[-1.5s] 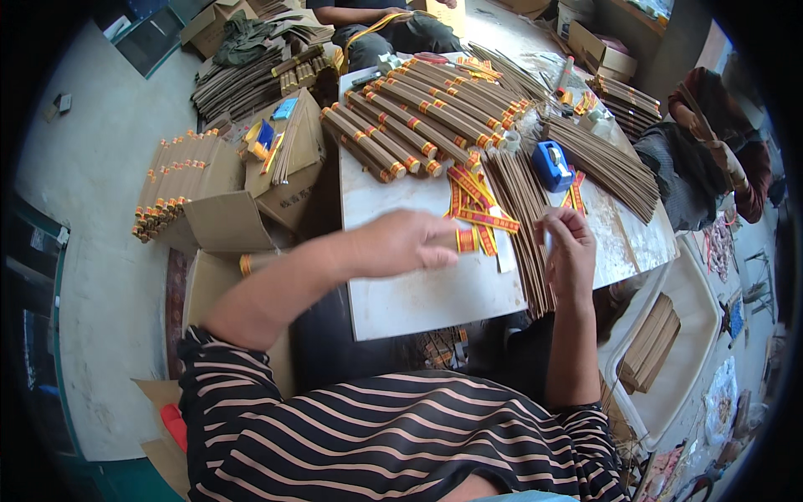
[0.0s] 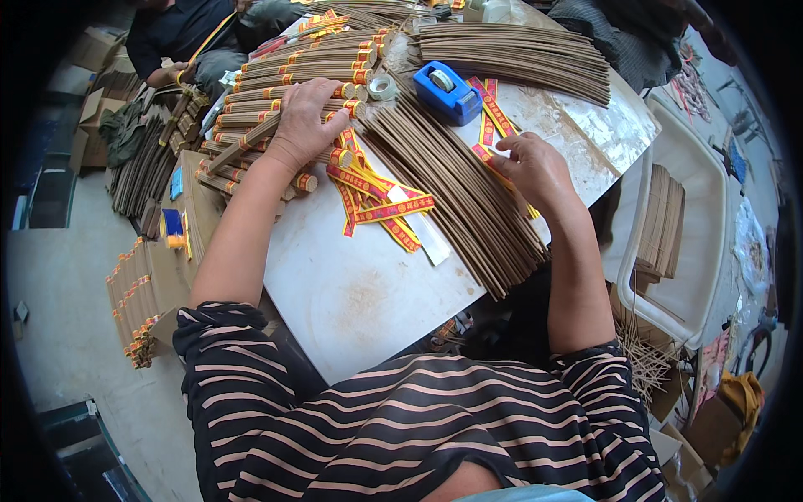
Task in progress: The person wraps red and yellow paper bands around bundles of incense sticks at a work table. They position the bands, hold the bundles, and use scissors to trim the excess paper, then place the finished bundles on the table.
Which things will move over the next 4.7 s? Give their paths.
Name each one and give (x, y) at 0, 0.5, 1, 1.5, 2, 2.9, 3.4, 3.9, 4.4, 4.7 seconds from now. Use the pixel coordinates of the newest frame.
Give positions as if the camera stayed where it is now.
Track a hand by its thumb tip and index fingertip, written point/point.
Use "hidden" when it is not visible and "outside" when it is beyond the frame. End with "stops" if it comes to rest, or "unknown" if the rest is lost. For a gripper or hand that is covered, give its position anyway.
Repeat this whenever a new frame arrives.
banded incense stick bundle: (276, 127) (267, 136) (277, 144) (273, 142) (273, 142) hidden hidden hidden hidden hidden
long red and yellow paper band strip: hidden hidden (219, 48) (219, 48) (219, 48) (219, 48) (343, 51) (334, 59) (342, 77) (344, 79)
left hand: (344, 113)/(338, 88) (349, 122)/(338, 99) (312, 161)/(317, 138) (291, 182)/(280, 162) (241, 219)/(240, 208) (208, 219)/(208, 211) (203, 194)/(205, 185) (254, 77)/(269, 77) (267, 86)/(273, 87) (267, 89)/(276, 89)
right hand: (503, 156)/(506, 149) (505, 161)/(513, 151) (503, 176)/(509, 159) (496, 135)/(497, 133) (220, 81)/(231, 83) (223, 33)/(230, 48) (238, 58)/(232, 65) (252, 109)/(244, 120) (270, 166)/(287, 184) (281, 34)/(289, 43)

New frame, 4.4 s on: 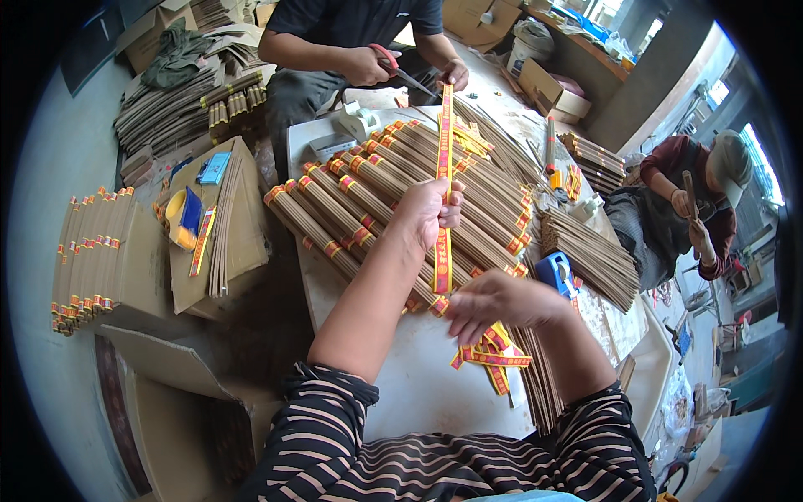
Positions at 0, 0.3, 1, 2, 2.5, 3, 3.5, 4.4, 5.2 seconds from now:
long red and yellow paper band strip: (444, 188) (444, 191) (428, 202) (427, 204) (423, 211) (414, 221) (417, 218) (418, 205) (421, 204)
left hand: (450, 182)/(458, 189) (449, 184)/(459, 192) (443, 199)/(449, 206) (440, 200)/(447, 211) (439, 198)/(445, 212) (436, 215)/(442, 226) (434, 219)/(441, 230) (436, 205)/(444, 217) (437, 204)/(444, 215)
right hand: (457, 284)/(453, 306) (475, 136)/(468, 147) (442, 132)/(436, 133) stops

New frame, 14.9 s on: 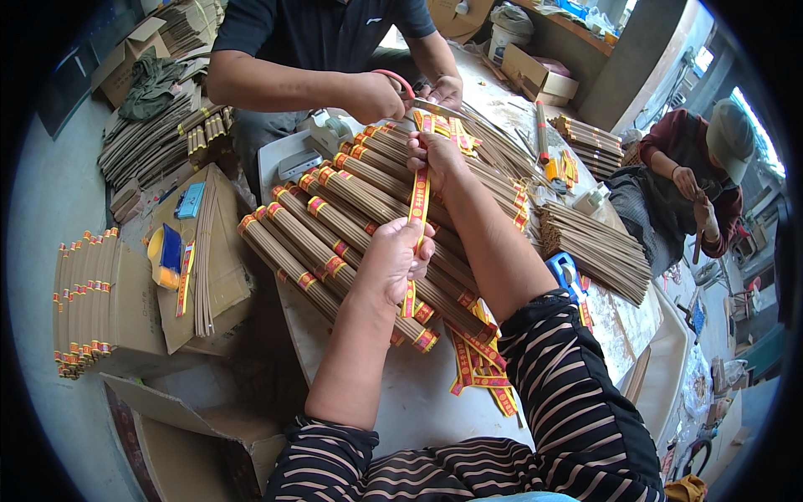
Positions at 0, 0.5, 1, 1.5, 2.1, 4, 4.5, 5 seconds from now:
long red and yellow paper band strip: (418, 210) (417, 208) (419, 212) (421, 206) (416, 194) stops
right hand: (420, 131)/(414, 135) (423, 129)/(416, 133) (424, 127)/(416, 132) (423, 127)/(416, 132) (417, 149)/(412, 150) stops

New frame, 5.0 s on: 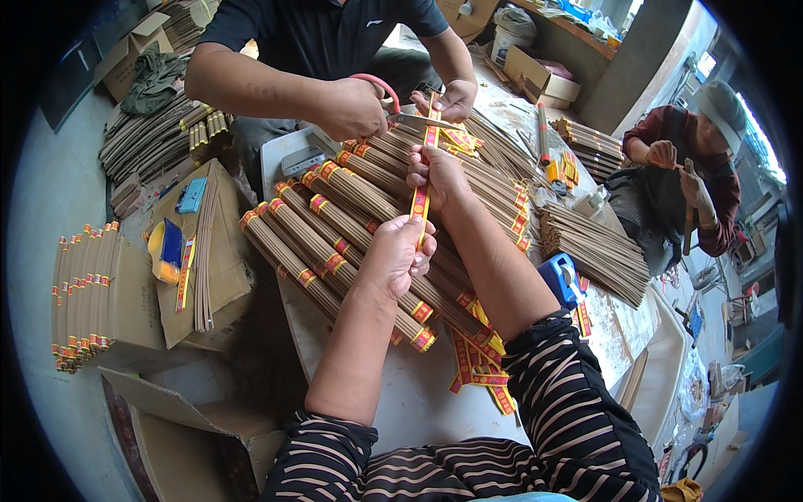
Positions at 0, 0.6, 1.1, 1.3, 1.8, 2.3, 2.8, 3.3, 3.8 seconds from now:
long red and yellow paper band strip: (422, 191) (422, 191) (422, 192) (422, 192) (421, 193) (422, 199) (420, 199) (419, 199) (434, 152)

